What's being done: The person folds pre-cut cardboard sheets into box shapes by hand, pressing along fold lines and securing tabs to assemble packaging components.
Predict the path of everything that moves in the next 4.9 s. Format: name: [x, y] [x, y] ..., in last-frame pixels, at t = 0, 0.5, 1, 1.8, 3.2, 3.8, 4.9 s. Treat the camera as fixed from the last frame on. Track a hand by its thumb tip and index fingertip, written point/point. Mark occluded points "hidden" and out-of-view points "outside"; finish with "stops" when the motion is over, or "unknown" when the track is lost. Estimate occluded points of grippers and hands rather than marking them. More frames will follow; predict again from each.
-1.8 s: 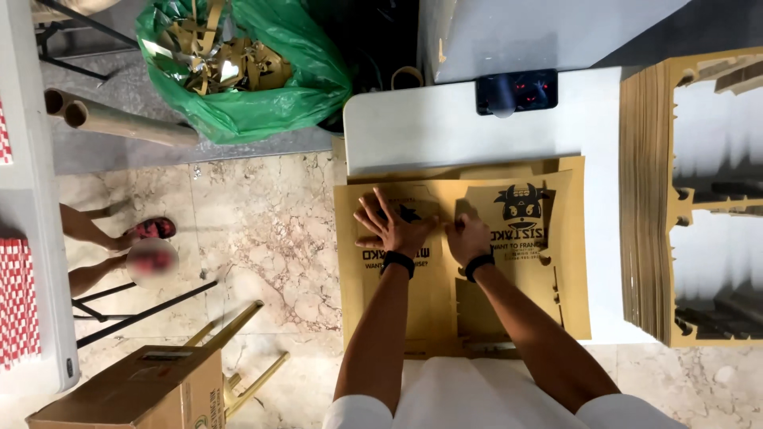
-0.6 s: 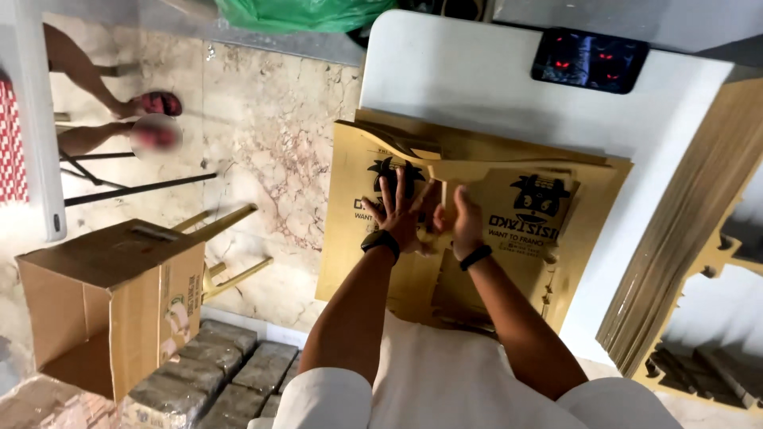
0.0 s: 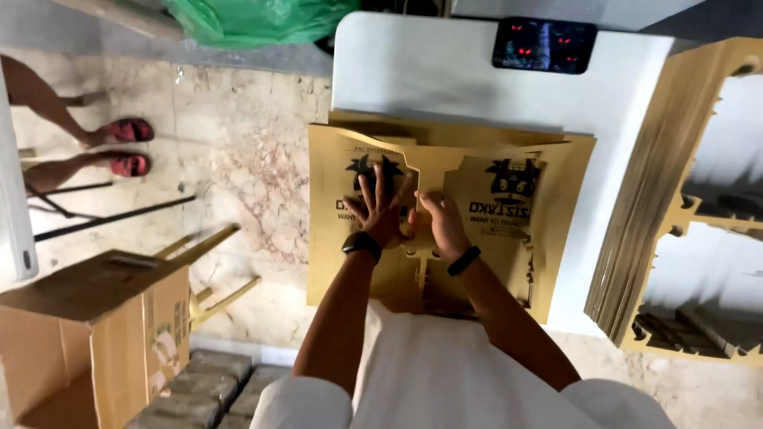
die-cut brown cardboard sheet frame: [429, 224] [425, 228] [422, 228] [407, 213] [424, 227] [428, 226] [414, 222]
left hand: [413, 227]/[409, 174] [324, 179]/[313, 163] [334, 165]/[320, 166] [336, 159]/[318, 169] [348, 143]/[342, 143] [344, 156]/[344, 160] [331, 165]/[319, 159]
right hand: [411, 194]/[408, 195] [440, 179]/[462, 172] [315, 181]/[330, 202] [339, 161]/[332, 192] [338, 147]/[335, 189] [344, 157]/[338, 188] [342, 155]/[340, 166]

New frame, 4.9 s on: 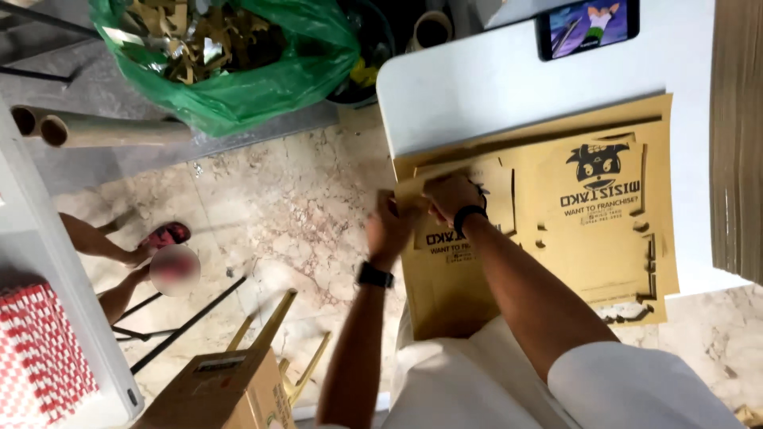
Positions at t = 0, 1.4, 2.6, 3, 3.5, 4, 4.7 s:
die-cut brown cardboard sheet frame: [531, 232] [525, 213] [526, 235] [527, 235] [524, 233] [517, 237] [518, 227]
left hand: [423, 205]/[402, 203] [416, 266]/[419, 281] [422, 300]/[407, 306] [429, 297]/[414, 293] [418, 304]/[402, 299] [418, 320]/[391, 301] [459, 317]/[458, 320]
right hand: [425, 192]/[430, 204] [420, 278]/[447, 282] [424, 316]/[446, 328] [420, 316]/[446, 328] [429, 321]/[444, 330] [414, 311]/[440, 310] [455, 300]/[474, 310]

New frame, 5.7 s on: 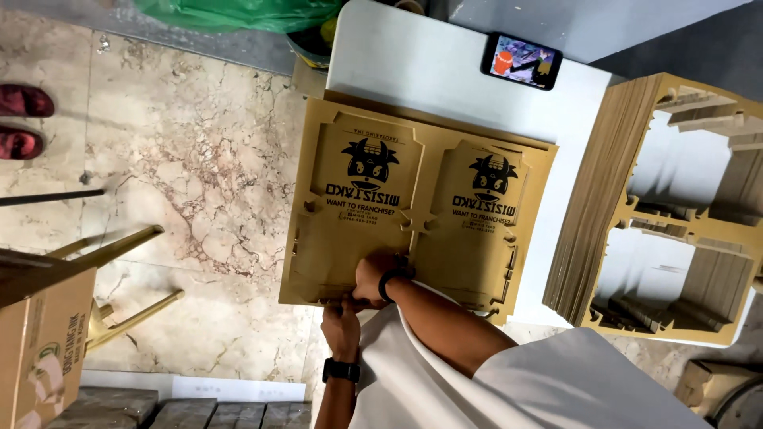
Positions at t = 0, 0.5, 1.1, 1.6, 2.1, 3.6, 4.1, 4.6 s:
die-cut brown cardboard sheet frame: [417, 219] [416, 214] [417, 215] [410, 216] [399, 223] [416, 215] [410, 213] [408, 204]
left hand: [343, 300]/[355, 305] [358, 314]/[348, 333] [311, 281]/[311, 291] [319, 285]/[314, 292] [307, 293]/[300, 302] [302, 286]/[290, 294] [299, 286]/[295, 294] [316, 283]/[308, 291]
right hand: [359, 296]/[368, 299] [362, 291]/[371, 298] [358, 294]/[366, 300] [290, 293]/[318, 296] [294, 277]/[313, 287] [296, 288]/[319, 294] [317, 275]/[326, 282] [320, 261]/[328, 268]

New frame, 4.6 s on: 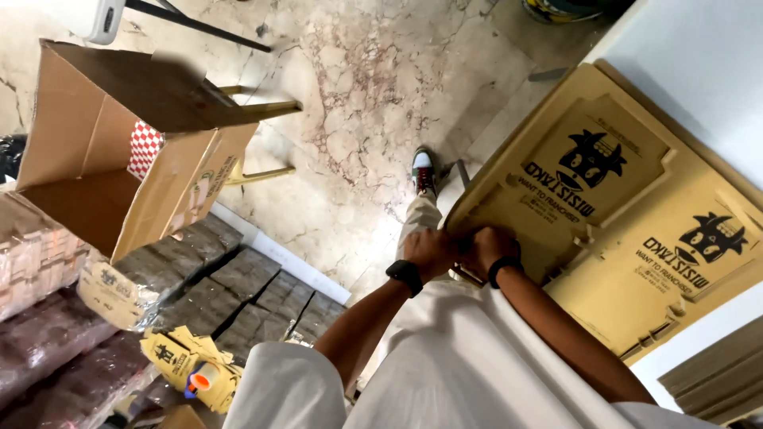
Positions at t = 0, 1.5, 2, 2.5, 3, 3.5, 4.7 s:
die-cut brown cardboard sheet frame: [602, 229] [562, 94] [562, 94] [562, 94] [562, 94] [575, 236] [577, 237]

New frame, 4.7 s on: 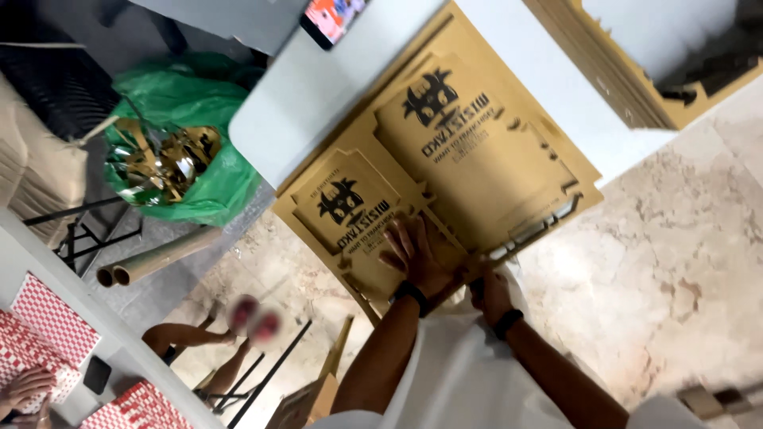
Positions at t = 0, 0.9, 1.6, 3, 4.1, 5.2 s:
die-cut brown cardboard sheet frame: [435, 185] [424, 185] [421, 185] [418, 189] [423, 188] [428, 188]
left hand: [452, 280]/[418, 216] [436, 280]/[420, 224] [350, 269]/[335, 245] [326, 272]/[319, 252] [336, 265]/[329, 241] [334, 267]/[328, 248]
right hand: [477, 255]/[477, 281] [462, 269]/[469, 277] [464, 268]/[473, 284] [519, 119]/[497, 96] [522, 128]/[503, 102] [523, 129]/[499, 107]

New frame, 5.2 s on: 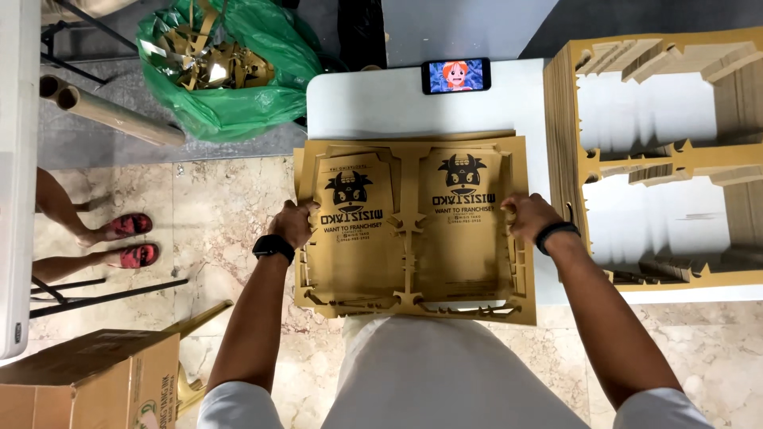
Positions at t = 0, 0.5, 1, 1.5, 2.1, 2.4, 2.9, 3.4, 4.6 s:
die-cut brown cardboard sheet frame: [412, 229] [410, 227] [411, 227] [421, 216] [383, 224] [382, 219] [407, 224] [379, 259] outside
left hand: [309, 228]/[313, 212] [308, 223]/[316, 206] [309, 224]/[313, 199] [286, 201]/[310, 166] [286, 202]/[299, 190] [284, 207]/[303, 185] [298, 272]/[353, 245] [236, 275]/[268, 223] [303, 421]/[326, 409]
right hand: [510, 229]/[504, 207] [506, 235]/[500, 215] [515, 232]/[504, 210] [570, 218]/[559, 184] [480, 229]/[472, 205] [472, 223]/[464, 200] [470, 230]/[470, 214] [507, 281]/[495, 252] outside

